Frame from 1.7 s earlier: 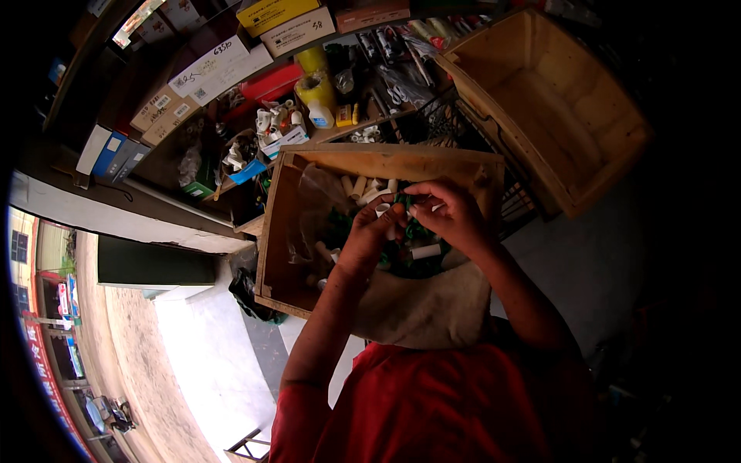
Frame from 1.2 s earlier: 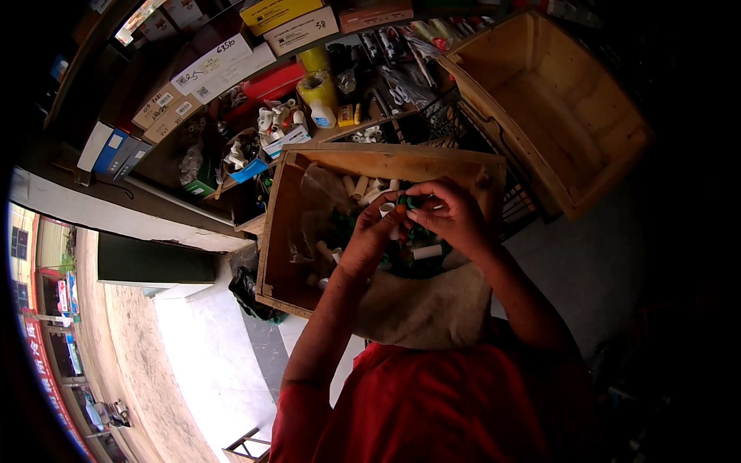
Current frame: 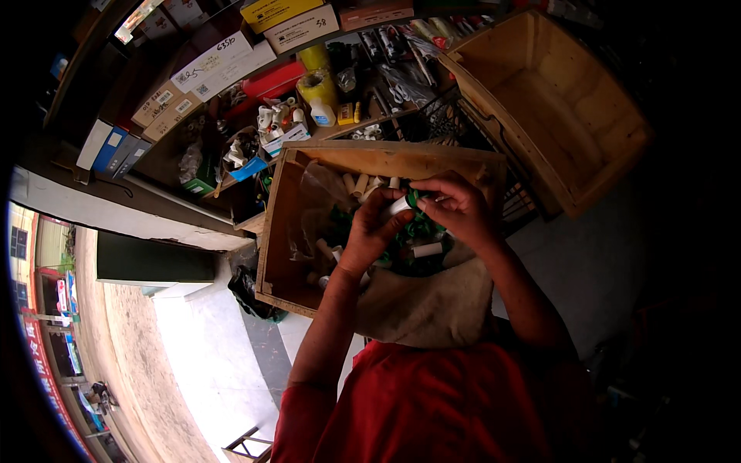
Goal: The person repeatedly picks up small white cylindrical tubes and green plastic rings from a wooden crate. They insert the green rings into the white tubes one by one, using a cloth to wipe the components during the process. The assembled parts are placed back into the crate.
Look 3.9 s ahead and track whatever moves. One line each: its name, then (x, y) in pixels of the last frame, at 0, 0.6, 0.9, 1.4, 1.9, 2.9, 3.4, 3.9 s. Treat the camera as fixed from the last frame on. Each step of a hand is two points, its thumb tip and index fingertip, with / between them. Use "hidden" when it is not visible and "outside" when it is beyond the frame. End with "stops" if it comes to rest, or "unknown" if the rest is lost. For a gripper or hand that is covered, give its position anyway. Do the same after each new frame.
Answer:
left hand: (410, 216)/(404, 197) (410, 218)/(403, 200) (411, 219)/(405, 203) (412, 223)/(405, 202) (405, 213)/(404, 202) (397, 208)/(403, 209) (411, 221)/(406, 206) (407, 212)/(406, 204)
right hand: (423, 204)/(414, 185) (422, 210)/(410, 189) (420, 214)/(409, 194) (416, 206)/(415, 200) (416, 211)/(412, 184) (416, 213)/(412, 186) (415, 205)/(429, 206) (416, 200)/(421, 191)

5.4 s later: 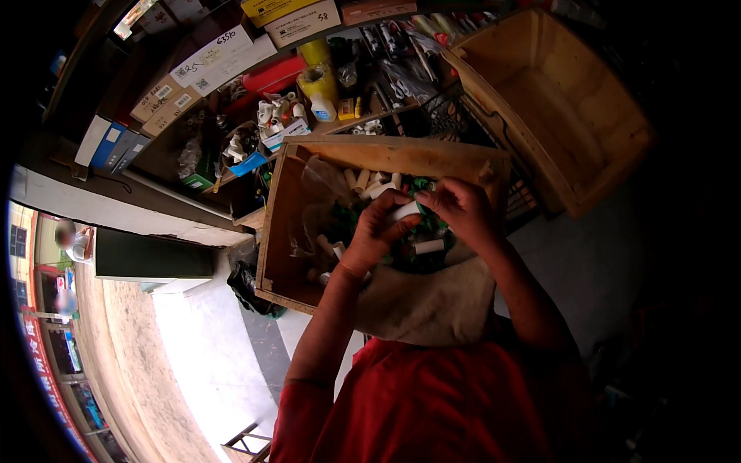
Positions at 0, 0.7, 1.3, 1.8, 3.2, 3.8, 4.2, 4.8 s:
white plastic tube: (404, 212) (445, 223) hidden hidden hidden hidden hidden hidden
green plastic ring: (420, 204) hidden hidden hidden (426, 178) (424, 180) (421, 184) (417, 196)
left hand: (417, 219)/(410, 205) (441, 236)/(442, 215) (397, 188)/(400, 183) (407, 197)/(405, 191) (371, 224)/(369, 215) (406, 196)/(403, 185) (408, 206)/(410, 192) (409, 209)/(409, 193)
right hand: (421, 200)/(436, 206) (492, 155)/(464, 166) (486, 159)/(460, 172) (482, 159)/(457, 173) (431, 186)/(431, 172) (435, 185)/(431, 166) (431, 191)/(425, 170) (425, 206)/(416, 184)

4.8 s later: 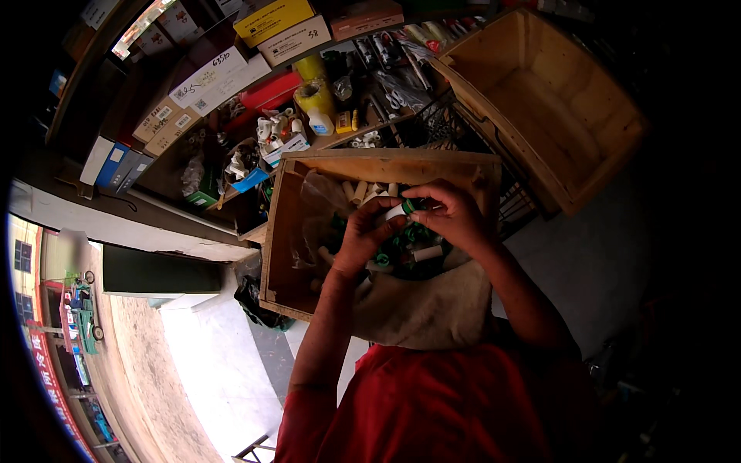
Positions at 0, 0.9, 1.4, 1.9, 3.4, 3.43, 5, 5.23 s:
white plastic tube: (395, 213) (393, 216) (398, 219) (391, 213) (394, 218) (394, 219) (391, 223) (397, 230)
left hand: (401, 220)/(401, 204) (402, 224)/(398, 210) (408, 229)/(405, 207) (400, 217)/(398, 205) (394, 219)/(399, 220) (397, 220)/(400, 219) (393, 211)/(402, 216) (401, 214)/(409, 222)
right hand: (417, 216)/(407, 194) (414, 224)/(405, 202) (412, 216)/(422, 223) (410, 218)/(405, 191) (410, 219)/(409, 202) (410, 218)/(412, 204) (413, 212)/(409, 192) (413, 213)/(413, 203)

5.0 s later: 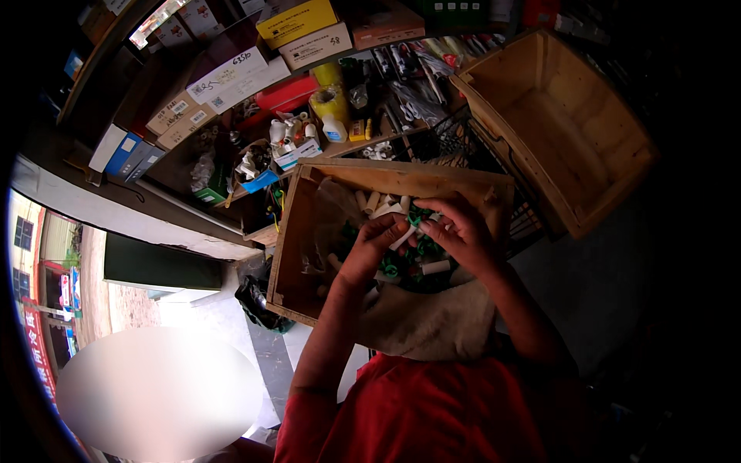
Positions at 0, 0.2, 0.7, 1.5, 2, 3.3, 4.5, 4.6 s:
green plastic ring: (416, 218) (419, 224) (423, 229) (424, 226) (415, 222) (424, 229) (433, 222) (433, 223)
white plastic tube: (403, 236) (408, 243) (414, 249) (414, 246) (409, 239) (413, 233) (412, 226) (413, 227)
left hand: (406, 224)/(413, 230) (413, 228)/(420, 236) (418, 237)/(429, 236) (421, 238)/(427, 239) (414, 231)/(421, 233) (423, 243)/(421, 230) (416, 233)/(414, 219) (417, 235)/(412, 219)
right hand: (425, 227)/(423, 207) (425, 228)/(425, 218) (426, 225)/(430, 222) (428, 221)/(432, 218) (429, 219)/(431, 219) (426, 225)/(426, 221) (436, 213)/(441, 215) (436, 212)/(442, 216)

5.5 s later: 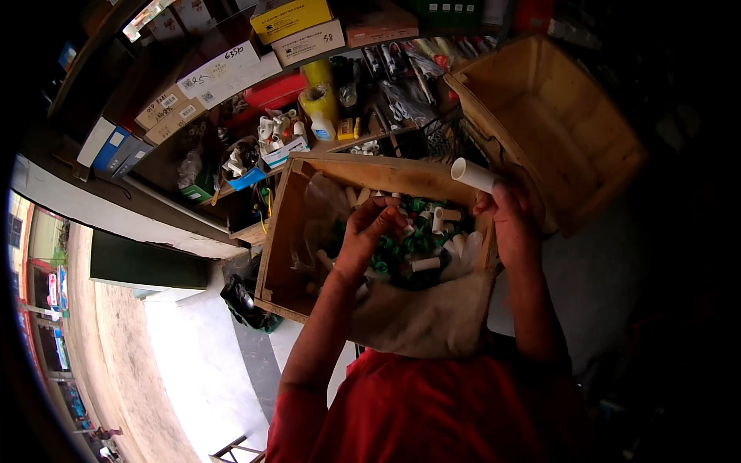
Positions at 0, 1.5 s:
white plastic tube: (476, 176) (610, 176)
right hand: (500, 185)/(491, 167) (612, 191)/(597, 167)

